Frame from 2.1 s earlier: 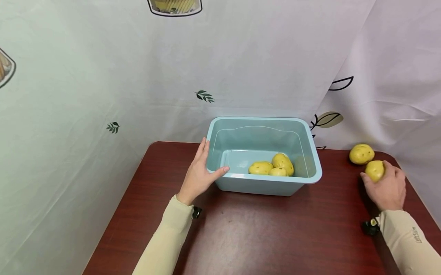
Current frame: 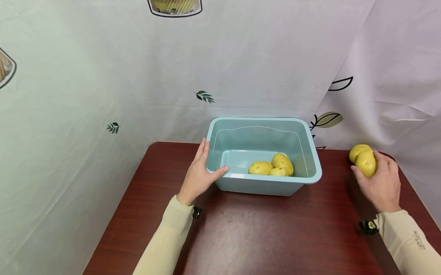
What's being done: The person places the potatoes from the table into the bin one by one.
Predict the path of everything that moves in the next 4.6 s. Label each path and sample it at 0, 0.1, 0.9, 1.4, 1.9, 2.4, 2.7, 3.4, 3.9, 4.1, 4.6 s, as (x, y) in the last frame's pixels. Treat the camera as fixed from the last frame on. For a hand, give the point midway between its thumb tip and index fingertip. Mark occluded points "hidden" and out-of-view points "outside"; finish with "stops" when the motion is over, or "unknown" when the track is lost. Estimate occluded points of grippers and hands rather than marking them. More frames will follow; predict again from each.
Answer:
yellow oval potato: (366, 163) (365, 163) (361, 162) (358, 160) (356, 160) (354, 160) (353, 159) (350, 157) (347, 157) (346, 156) (341, 156)
right hand: (367, 160) (366, 160) (361, 158) (358, 157) (356, 156) (353, 155) (352, 155) (348, 154) (344, 152) (343, 153) (337, 152)

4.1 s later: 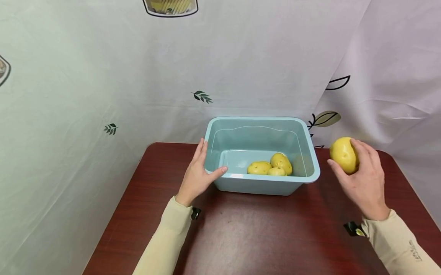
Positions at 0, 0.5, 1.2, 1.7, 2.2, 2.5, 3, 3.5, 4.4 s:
yellow oval potato: (344, 155) (339, 155) (333, 154) (328, 154) (322, 154) (319, 153) (312, 153) (306, 153) (297, 155)
right hand: (341, 152) (335, 151) (328, 151) (324, 152) (318, 153) (314, 152) (306, 151) (300, 152) (292, 154)

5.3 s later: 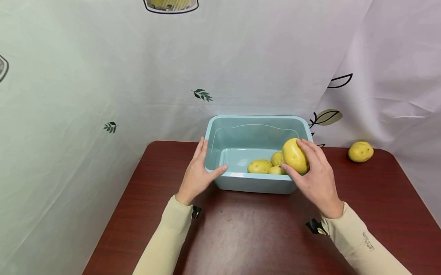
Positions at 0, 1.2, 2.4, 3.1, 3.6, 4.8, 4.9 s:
yellow oval potato: (296, 157) (251, 160) stops
right hand: (289, 155) (296, 154) (316, 147) (329, 144) (335, 145) (339, 150) (339, 151)

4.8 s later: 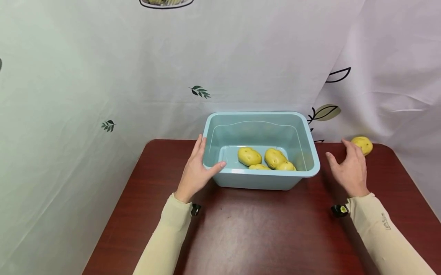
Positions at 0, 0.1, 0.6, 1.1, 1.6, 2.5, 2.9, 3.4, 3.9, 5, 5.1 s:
right hand: (338, 146) (338, 147) (337, 148) (345, 146) (352, 145) (358, 144) (359, 143) (364, 144) stops

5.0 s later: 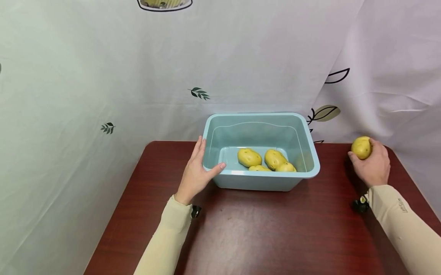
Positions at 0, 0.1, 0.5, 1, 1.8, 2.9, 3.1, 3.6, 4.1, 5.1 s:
yellow potato with dark spots: (362, 148) (362, 148) (361, 147) (359, 146) (355, 142) (346, 138) (344, 137) (339, 137) (331, 136) (314, 137)
right hand: (364, 145) (363, 145) (362, 144) (361, 144) (354, 141) (344, 139) (342, 139) (337, 139) (329, 140) (311, 142)

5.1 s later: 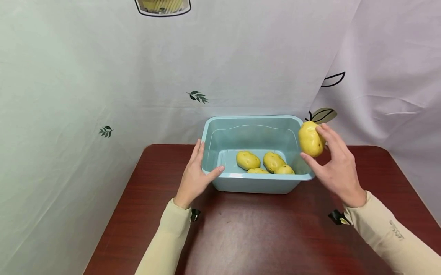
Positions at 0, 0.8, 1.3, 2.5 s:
yellow potato with dark spots: (311, 139) (300, 141) (295, 141) (278, 144)
right hand: (309, 144) (296, 146) (292, 145) (291, 149)

